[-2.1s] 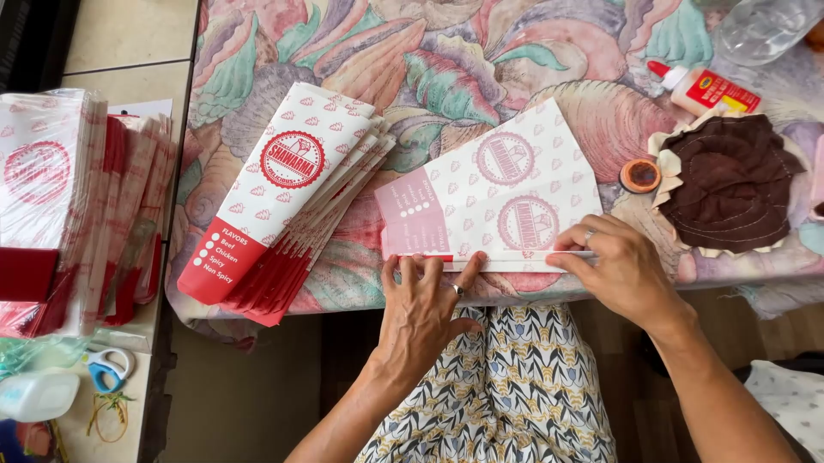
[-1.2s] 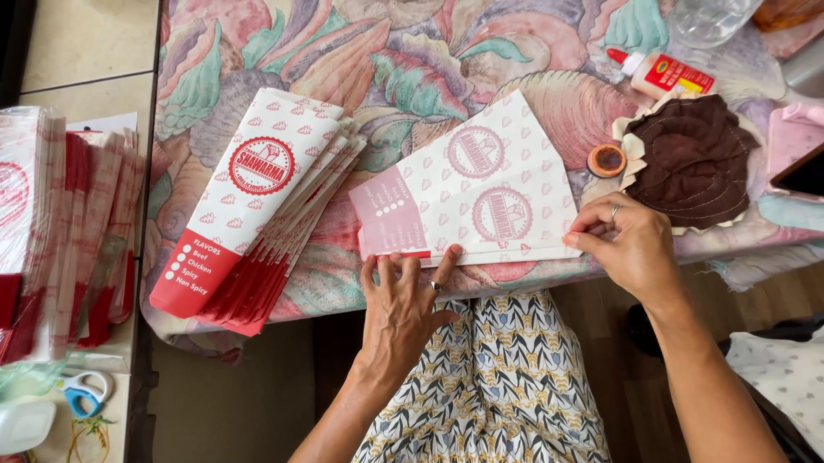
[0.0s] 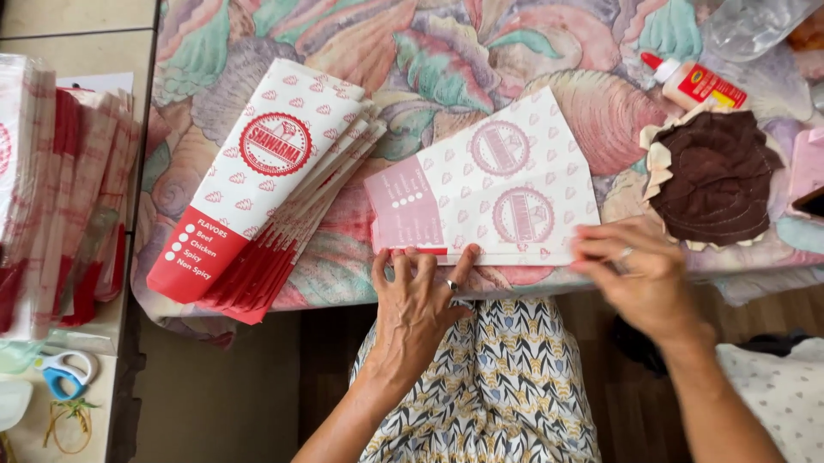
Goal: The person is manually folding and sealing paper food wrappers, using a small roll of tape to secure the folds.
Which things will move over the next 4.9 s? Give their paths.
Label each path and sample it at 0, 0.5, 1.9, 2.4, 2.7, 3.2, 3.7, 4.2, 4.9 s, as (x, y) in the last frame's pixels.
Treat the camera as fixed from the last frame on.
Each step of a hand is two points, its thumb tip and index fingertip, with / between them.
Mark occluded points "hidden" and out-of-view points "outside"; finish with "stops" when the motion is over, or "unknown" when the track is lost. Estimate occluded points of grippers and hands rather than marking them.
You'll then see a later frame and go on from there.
left hand: (468, 314)/(469, 247) (464, 310)/(470, 246) (458, 303)/(428, 232) (461, 267)/(449, 243) (403, 252)/(406, 236) (435, 257)/(439, 247) (356, 258)/(355, 236) (459, 282)/(454, 259) (478, 271)/(451, 257)
right hand: (570, 261)/(573, 246) (583, 259)/(591, 243) (420, 254)/(416, 214) (478, 267)/(478, 249) (481, 265)/(479, 249) (480, 267)/(478, 248) (481, 253)/(481, 246) (481, 245)/(484, 245) (468, 118)/(462, 111)

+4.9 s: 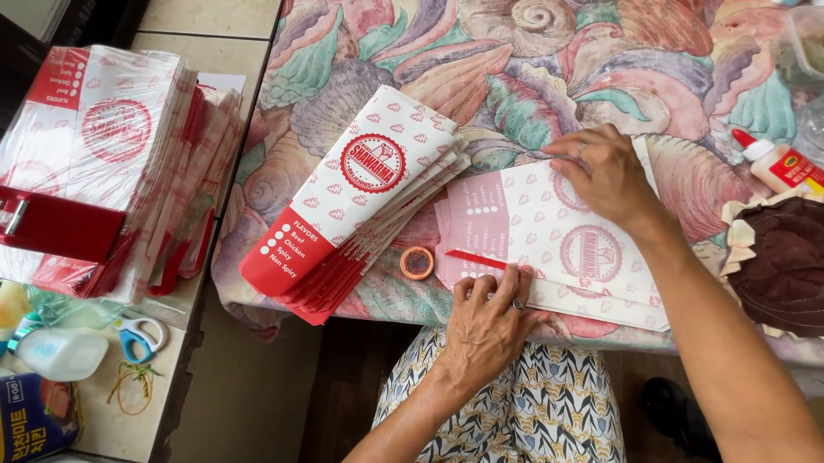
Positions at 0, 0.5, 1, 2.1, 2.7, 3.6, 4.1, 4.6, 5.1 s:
red and white shawarma paper wrapper: (560, 238) (555, 244) (560, 254) (565, 259) stops
left hand: (546, 315)/(515, 295) (545, 315)/(525, 268) (517, 304)/(513, 288) (473, 263)/(482, 259) (463, 268)/(469, 267) (476, 272)/(471, 280) (493, 288)/(532, 271) (557, 353)/(558, 278) (531, 292)/(527, 253)
right hand: (553, 163)/(547, 157) (558, 223)/(576, 234) (543, 276)/(548, 276) (621, 298)/(621, 295) (618, 296)/(623, 305) (633, 311)/(628, 309) (627, 313)/(622, 307) (596, 300)/(619, 304) (436, 275)/(440, 267)

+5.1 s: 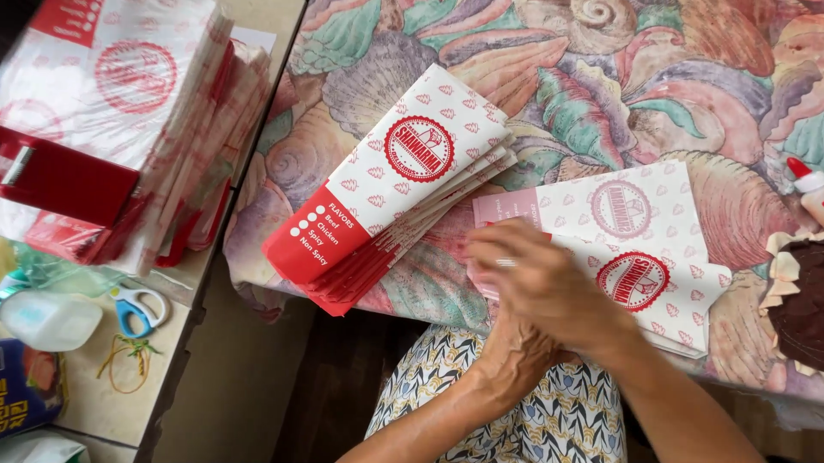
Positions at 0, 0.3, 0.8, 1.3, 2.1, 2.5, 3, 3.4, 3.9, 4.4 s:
red and white shawarma paper wrapper: (610, 280) (603, 268) (613, 273) (592, 272) (597, 279) (592, 288) (596, 280) (596, 283) (592, 279) (591, 274)
left hand: (565, 304)/(566, 263) (584, 356)/(589, 301) (575, 360)/(591, 309) (580, 360)/(594, 294) (577, 366)/(593, 296) (575, 367)/(593, 296) (571, 365)/(595, 296) (559, 308)/(595, 287) (550, 284)/(595, 286) (562, 290)/(585, 292)
right hand: (475, 279)/(480, 270) (561, 258)/(543, 252) (497, 245)/(488, 227) (591, 265)/(585, 241) (615, 262)/(613, 240) (547, 258)/(537, 241) (652, 342)/(664, 325) (696, 364)/(702, 351) (797, 312)/outside (788, 310)/(816, 304)

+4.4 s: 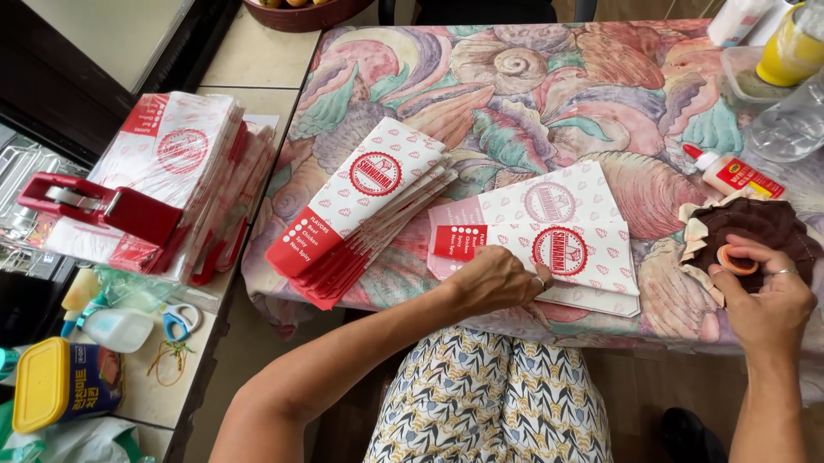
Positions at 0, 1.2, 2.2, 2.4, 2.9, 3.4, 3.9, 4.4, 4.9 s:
red and white shawarma paper wrapper: (536, 252) (361, 182) (357, 191) stops
red and white shawarma paper wrapper: (534, 211) (534, 211) (544, 238) stops
small orange tape roll: (738, 260) (725, 262) (705, 265) stops
left hand: (515, 269)/(535, 269) (350, 237)/(338, 197) (451, 286)/(451, 228) (454, 287)/(449, 223) (456, 289)/(447, 220) (458, 287)/(449, 233) (457, 287)/(452, 244) (457, 288)/(451, 243) (462, 290)/(452, 256)
right hand: (714, 264)/(730, 252) (713, 267)/(728, 253) (622, 312)/(636, 269) (621, 315)/(637, 271) (619, 311)/(634, 270) (617, 312)/(633, 269) (617, 307)/(636, 282) (622, 309)/(635, 286) (618, 309)/(633, 295)

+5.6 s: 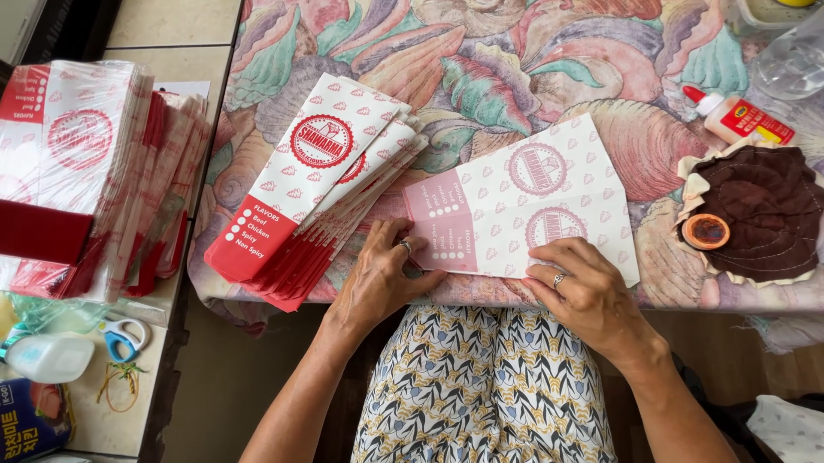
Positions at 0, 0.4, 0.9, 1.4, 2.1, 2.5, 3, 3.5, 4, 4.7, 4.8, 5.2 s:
left hand: (444, 271)/(425, 244) (444, 269)/(427, 241) (436, 277)/(415, 220) (435, 277)/(410, 207) (443, 273)/(426, 237) (448, 271)/(427, 243) (446, 271)/(428, 240) stops
right hand: (528, 279)/(527, 275) (526, 277)/(526, 275) (546, 278)/(553, 253) (603, 228)/(630, 208) (546, 285)/(547, 271) (532, 276)/(532, 270) (532, 274)/(532, 272) (532, 269)/(532, 267) (533, 270)/(533, 266) (527, 273)/(531, 265) (526, 272)/(532, 265) (529, 264)/(529, 264)

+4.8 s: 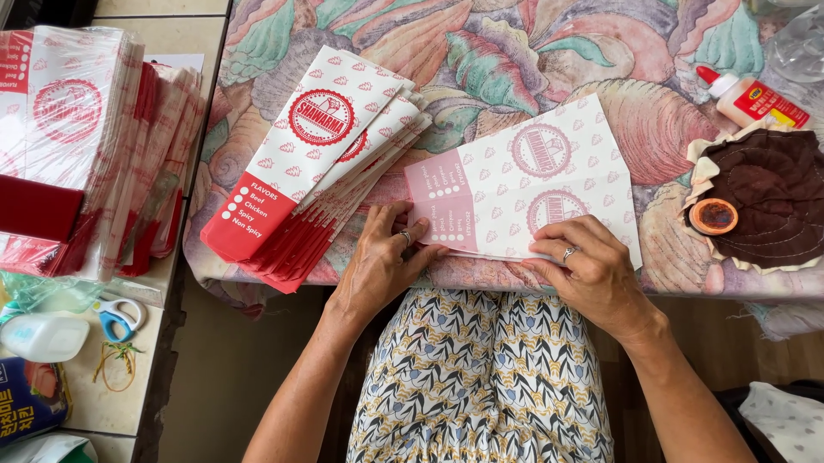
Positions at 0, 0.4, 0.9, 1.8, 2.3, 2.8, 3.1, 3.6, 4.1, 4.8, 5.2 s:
left hand: (444, 247)/(429, 219) (445, 249)/(429, 218) (443, 244)/(429, 218) (437, 246)/(430, 239) (435, 235)/(425, 235) (435, 235)/(422, 236) (432, 234)/(412, 227) (440, 272)/(458, 249) (488, 301)/(488, 243) (499, 327)/(511, 249) (504, 328)/(512, 243)
right hand: (527, 256)/(533, 249) (531, 248)/(531, 248) (491, 253)/(491, 244) (478, 249)/(482, 251) (483, 242)/(486, 242) (487, 239)/(487, 236) (487, 238)/(489, 238) (505, 247)/(510, 245) (519, 246)/(521, 243) (558, 252)/(559, 252) (561, 254)/(561, 247)

